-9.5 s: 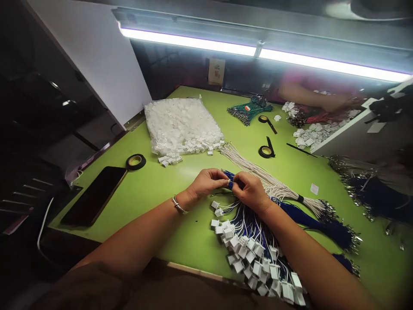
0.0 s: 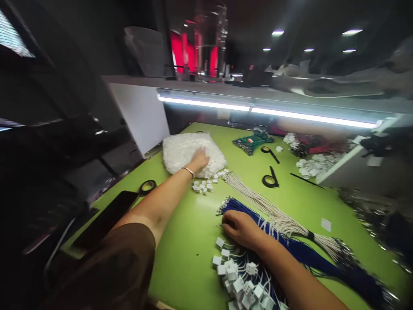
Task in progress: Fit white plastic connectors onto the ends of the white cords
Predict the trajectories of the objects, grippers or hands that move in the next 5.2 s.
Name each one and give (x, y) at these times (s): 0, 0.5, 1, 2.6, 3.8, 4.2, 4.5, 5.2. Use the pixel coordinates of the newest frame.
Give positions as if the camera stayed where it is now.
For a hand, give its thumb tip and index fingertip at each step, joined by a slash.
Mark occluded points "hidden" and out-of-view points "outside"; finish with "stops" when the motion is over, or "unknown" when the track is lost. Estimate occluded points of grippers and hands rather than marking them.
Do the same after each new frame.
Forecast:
right hand: (226, 226)/(223, 228) (224, 227)/(223, 227) (227, 226)/(224, 227) (231, 216)/(230, 217) (234, 212)/(232, 216) (235, 214)/(234, 219) (236, 212)/(235, 216) (233, 216)/(233, 221)

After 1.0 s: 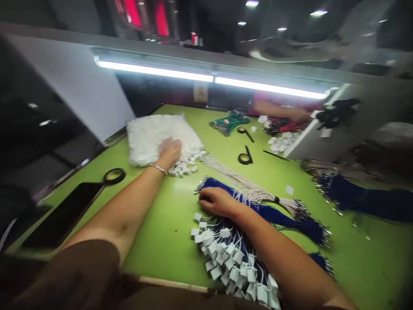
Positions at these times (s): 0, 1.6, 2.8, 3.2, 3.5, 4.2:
left hand: (181, 144)/(182, 144) (185, 182)/(189, 185) (201, 184)/(205, 185) (201, 187)/(202, 187) (200, 187)/(203, 188) (204, 190)/(204, 190)
right hand: (203, 204)/(201, 206) (206, 194)/(205, 196) (209, 190)/(207, 194) (210, 192)/(209, 197) (211, 190)/(209, 194) (208, 194)/(208, 199)

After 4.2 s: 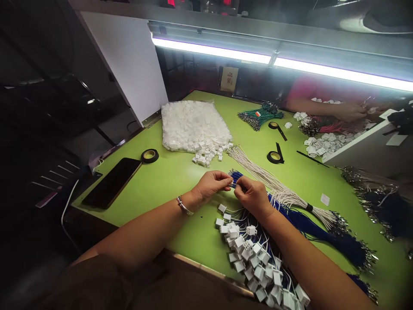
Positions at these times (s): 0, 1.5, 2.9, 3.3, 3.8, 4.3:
white plastic connector: (232, 183) (241, 198) (239, 189) (238, 189) (248, 216) hidden
blue wire: (235, 184) (245, 200) hidden hidden hidden hidden
white cord: hidden (235, 158) (242, 189) (240, 190) (251, 220) hidden
left hand: (236, 182)/(234, 182) (245, 196)/(241, 198) (241, 187)/(240, 187) (240, 188)/(237, 187) (251, 221)/(250, 217) (207, 164)/(213, 163)
right hand: (238, 187)/(237, 191) (237, 160)/(236, 163) (244, 192)/(243, 198) (243, 192)/(241, 196) (247, 191)/(244, 194) (228, 189)/(227, 190)

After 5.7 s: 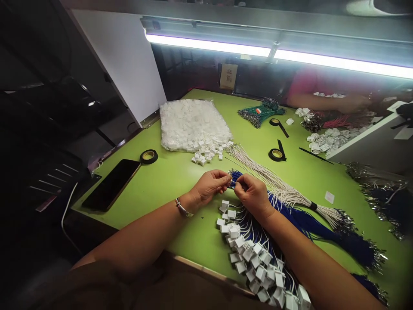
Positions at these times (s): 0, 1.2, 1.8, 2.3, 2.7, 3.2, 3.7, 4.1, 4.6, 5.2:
white plastic connector: (230, 179) (239, 187) (231, 179) (234, 182) (236, 185) (238, 187) (258, 236) (248, 231) hidden hidden
white plastic connector: hidden hidden hidden hidden hidden hidden hidden (204, 161) (209, 169) (227, 175)
blue wire: (234, 182) (243, 190) (235, 184) hidden hidden hidden hidden hidden hidden hidden
white cord: hidden (239, 159) (243, 171) (239, 182) (238, 186) (240, 188) hidden hidden hidden hidden
left hand: (233, 177)/(230, 180) (240, 184)/(238, 186) (233, 176)/(232, 180) (236, 178)/(235, 182) (241, 184)/(236, 185) (241, 185)/(236, 187) (261, 282)/(256, 246) (201, 162)/(204, 161) (212, 170)/(211, 170) (230, 175)/(228, 176)
right hand: (239, 184)/(239, 187) (241, 161)/(237, 162) (243, 173)/(244, 175) (244, 184)/(243, 188) (241, 186)/(239, 189) (242, 188)/(241, 193) (228, 192)/(225, 191) (231, 185)/(229, 186) (232, 183)/(230, 185) (237, 186)/(235, 188)

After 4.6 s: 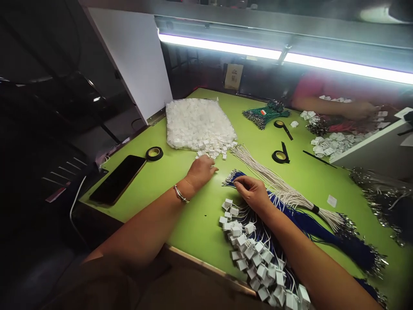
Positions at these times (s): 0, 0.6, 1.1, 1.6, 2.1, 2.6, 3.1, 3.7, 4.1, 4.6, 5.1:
white plastic connector: (214, 168) (232, 174) (236, 179) (236, 180) (237, 180) (237, 185) (240, 189) (238, 182) (239, 183) (240, 184) (242, 189)
blue wire: (234, 182) (238, 182) (239, 181) (239, 182) (243, 184) (243, 189) (245, 193) hidden hidden hidden hidden
white cord: hidden hidden hidden hidden hidden (258, 169) (242, 162) (246, 178) (244, 183) (242, 185) (244, 191)
left hand: (216, 168)/(215, 169) (235, 175)/(233, 175) (237, 180)/(236, 177) (239, 181)/(237, 180) (239, 181)/(237, 181) (243, 185)/(239, 185) (245, 189)/(240, 188) (241, 183)/(237, 181) (240, 182)/(238, 180) (244, 184)/(240, 182) (246, 191)/(243, 189)
right hand: (236, 182)/(234, 184) (241, 185)/(238, 187) (243, 184)/(241, 187) (242, 184)/(240, 188) (251, 174)/(247, 174) (260, 169)/(260, 174) (241, 165)/(241, 166) (246, 180)/(246, 186) (248, 186)/(246, 189) (244, 187)/(241, 190) (248, 192)/(245, 196)

